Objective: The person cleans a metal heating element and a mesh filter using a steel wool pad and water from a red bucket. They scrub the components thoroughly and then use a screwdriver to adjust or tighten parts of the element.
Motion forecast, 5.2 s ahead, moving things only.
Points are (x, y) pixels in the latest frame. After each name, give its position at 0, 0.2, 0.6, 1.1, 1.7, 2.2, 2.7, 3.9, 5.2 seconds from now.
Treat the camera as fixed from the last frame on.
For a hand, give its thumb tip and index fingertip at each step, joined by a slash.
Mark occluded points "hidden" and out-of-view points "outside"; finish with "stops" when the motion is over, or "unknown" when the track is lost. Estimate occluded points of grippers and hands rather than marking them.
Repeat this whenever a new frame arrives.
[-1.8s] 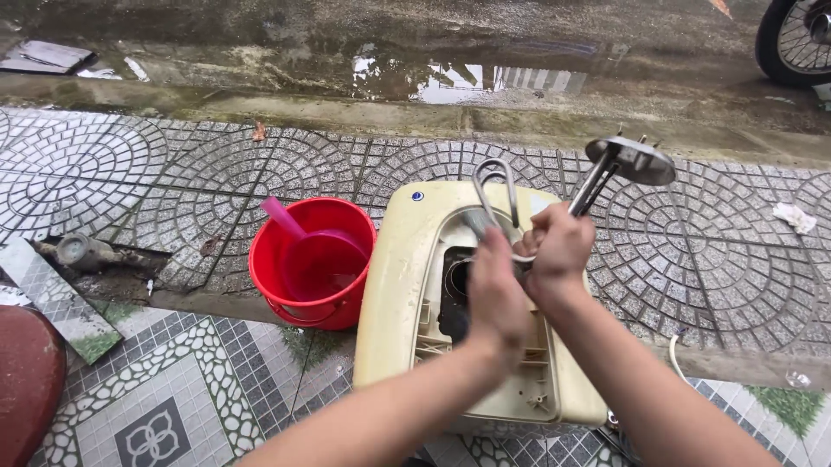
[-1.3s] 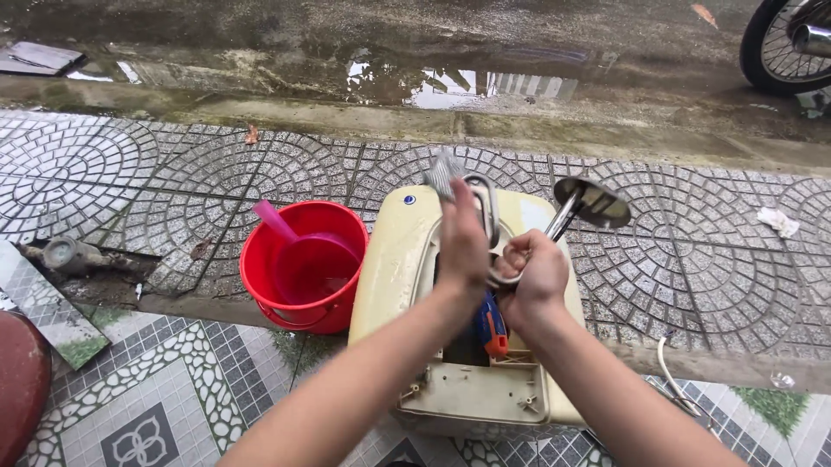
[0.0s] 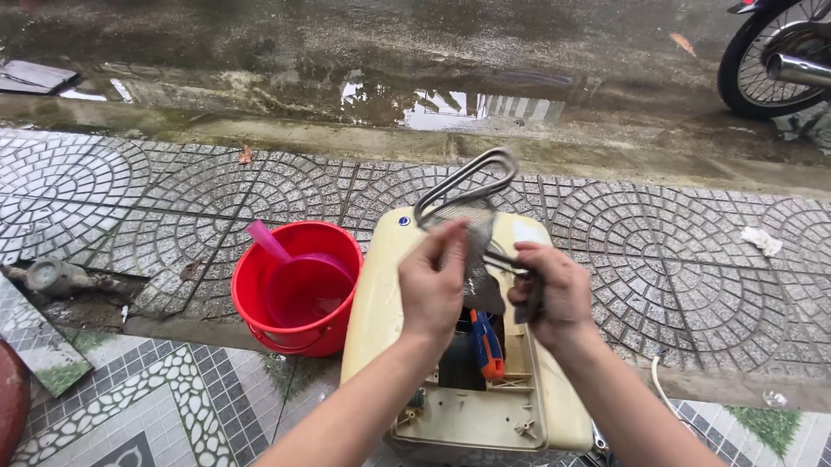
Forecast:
metal heating element: (470, 221) (460, 230) (452, 234) (465, 225) (470, 225) (475, 231) (458, 238) (440, 256) (456, 272)
gray mesh scouring cloth: (467, 231) (429, 239) (424, 236) (383, 226) (460, 254) (428, 244) (489, 297) (418, 247) (417, 245)
left hand: (467, 230)/(467, 220) (435, 223)/(385, 227) (432, 211)/(423, 215) (374, 199)/(375, 205) (504, 254)/(484, 251) (403, 219)/(411, 217) (505, 286)/(492, 269) (412, 219)/(410, 223) (432, 247)/(429, 233)
right hand: (519, 254)/(516, 249) (498, 257)/(509, 246) (468, 282)/(507, 247) (520, 248)/(544, 245) (522, 238)/(534, 253) (524, 244)/(538, 256) (513, 250)/(526, 257) (478, 275)/(498, 266) (510, 304)/(535, 223)

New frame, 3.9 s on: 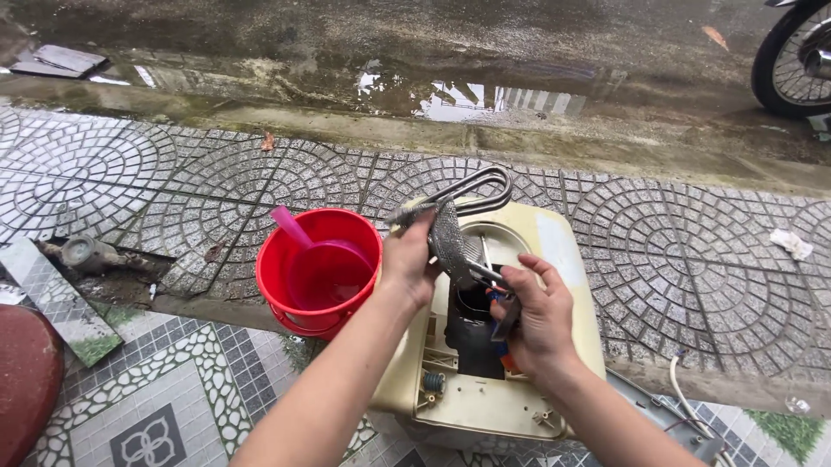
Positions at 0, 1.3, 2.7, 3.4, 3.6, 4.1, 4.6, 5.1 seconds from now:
metal heating element: (465, 246) (481, 263) (453, 235) (454, 217) (461, 213) (473, 247) (487, 230) (503, 234)
gray mesh scouring cloth: (441, 237) (441, 235) (466, 252) (463, 255) (454, 250) (428, 217) (465, 241) (416, 218)
left hand: (437, 209)/(435, 214) (455, 238)/(453, 224) (449, 228)/(471, 250) (464, 264)/(472, 287) (481, 261)/(456, 310) (452, 202)/(443, 213) (500, 240)/(476, 269) (464, 230)/(448, 219)
right hand: (503, 267)/(522, 259) (536, 297)/(565, 216) (556, 247)/(545, 239) (519, 275)/(524, 269) (529, 265)/(543, 260) (500, 297)/(538, 276) (514, 279)/(561, 234) (566, 255)/(590, 228)

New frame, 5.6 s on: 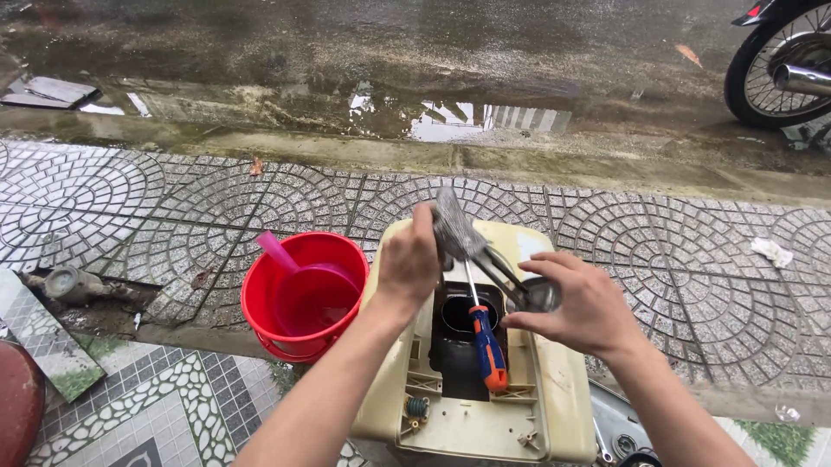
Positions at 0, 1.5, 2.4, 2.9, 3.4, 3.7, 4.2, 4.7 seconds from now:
metal heating element: (491, 266) (524, 270) (499, 234) (483, 237) (499, 251) (516, 265) (513, 237) (495, 255)
gray mesh scouring cloth: (454, 227) (508, 228) (465, 245) (429, 240) (460, 222) (507, 223) (452, 231) (476, 281)
left hand: (440, 241)/(440, 214) (468, 225)/(483, 196) (472, 245)/(477, 251) (434, 244)/(425, 249) (446, 231)/(457, 220) (492, 247)/(506, 224) (445, 258)/(445, 238) (478, 259)/(489, 252)
right hand: (509, 319)/(522, 269) (514, 301)/(521, 291) (502, 265)/(506, 283) (491, 304)/(498, 299) (506, 322)/(515, 305) (526, 331)/(529, 313) (530, 319)/(537, 312) (518, 300)/(519, 298)

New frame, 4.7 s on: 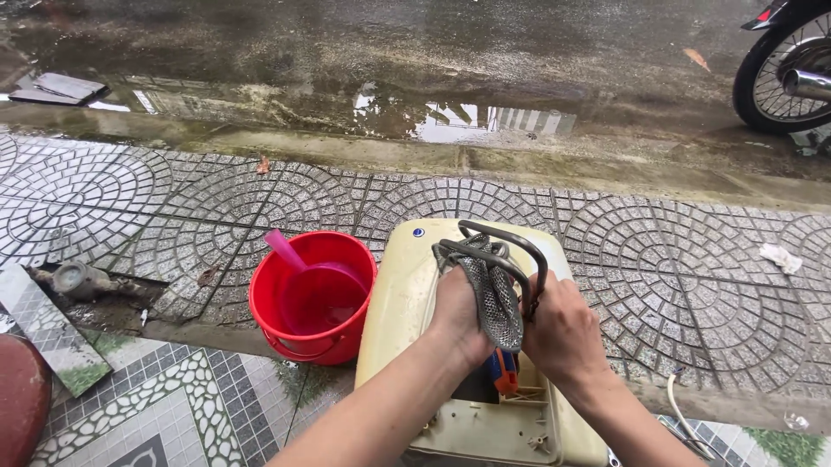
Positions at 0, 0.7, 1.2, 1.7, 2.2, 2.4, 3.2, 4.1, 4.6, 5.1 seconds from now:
metal heating element: (506, 257) (504, 257) (504, 260) (523, 270) (543, 224) (537, 222) (533, 225) (539, 208) (503, 227) (477, 247)
gray mesh scouring cloth: (488, 283) (467, 265) (447, 236) (518, 225) (482, 271) (487, 274) (484, 257) (469, 243) (494, 247) (466, 260)
left hand: (490, 261)/(502, 254) (494, 280)/(498, 269) (466, 247)/(469, 240) (486, 238)/(500, 222) (475, 268)/(487, 264) (483, 265)/(497, 261) (472, 253)/(469, 253) (457, 231)/(479, 192) (490, 245)/(508, 241) (474, 235)/(496, 241)
right hand: (529, 303)/(531, 300) (506, 304)/(510, 298) (499, 321)/(508, 323) (517, 322)/(525, 314) (533, 303)/(544, 292) (537, 310)/(541, 296) (526, 300)/(538, 293) (530, 306)/(547, 286) (513, 284)/(527, 268) (506, 291)/(516, 278)

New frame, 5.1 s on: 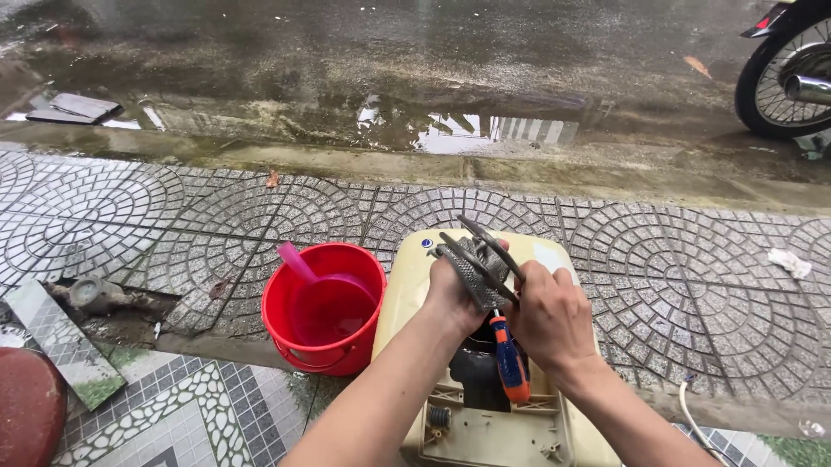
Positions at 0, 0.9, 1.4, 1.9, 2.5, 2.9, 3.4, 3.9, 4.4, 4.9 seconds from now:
metal heating element: (488, 259) (490, 267) (503, 265) (553, 244) (556, 251) (532, 264) (526, 262) (526, 261) (526, 260) (498, 253)
gray mesh scouring cloth: (478, 272) (386, 249) (498, 283) (425, 245) (481, 301) (438, 315) stops
blue and orange screwdriver: (505, 344) (505, 344) (505, 344) (505, 344) (505, 344) (504, 327) (501, 335) (500, 317) (502, 317) (481, 322)
left hand: (485, 247)/(507, 254) (414, 231)/(430, 235) (501, 288)/(518, 281) (418, 243)/(424, 230) (438, 292)/(440, 289) (543, 363)/(511, 348) (504, 345)/(506, 310) (506, 335)/(512, 296) (503, 344)/(500, 301) (478, 347)/(480, 298)
right hand: (517, 303)/(527, 290) (553, 284)/(560, 270) (551, 285)/(574, 263) (607, 271)/(613, 283) (591, 280)/(583, 282) (582, 273)/(579, 270) (518, 326)/(557, 265) (524, 322)/(561, 266) (526, 322)/(557, 274) (594, 269)/(551, 280)

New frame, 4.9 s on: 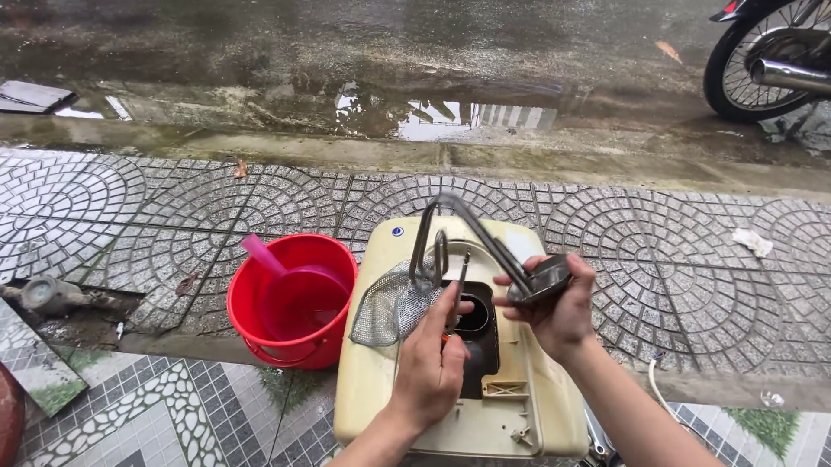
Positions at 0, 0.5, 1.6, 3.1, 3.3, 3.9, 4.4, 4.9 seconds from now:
metal heating element: (474, 240) (468, 261) (457, 253) (446, 279) (441, 278) (443, 283) (420, 278) (428, 278)
blue and orange screwdriver: (454, 311) (460, 346) (382, 202) (445, 215) (424, 209) (425, 216) (443, 237) (435, 231)
left hand: (454, 337)/(455, 287) (471, 337)/(479, 293) (420, 196)/(422, 202) (461, 248)/(448, 224) (444, 241)/(437, 216) (446, 251)/(441, 227) (456, 268)/(449, 245) (461, 255)/(447, 226)
right hand: (570, 254)/(527, 266) (526, 270)/(537, 264) (478, 320)/(513, 300) (472, 328)/(481, 318) (470, 330)/(481, 321) (476, 332)/(480, 322) stops

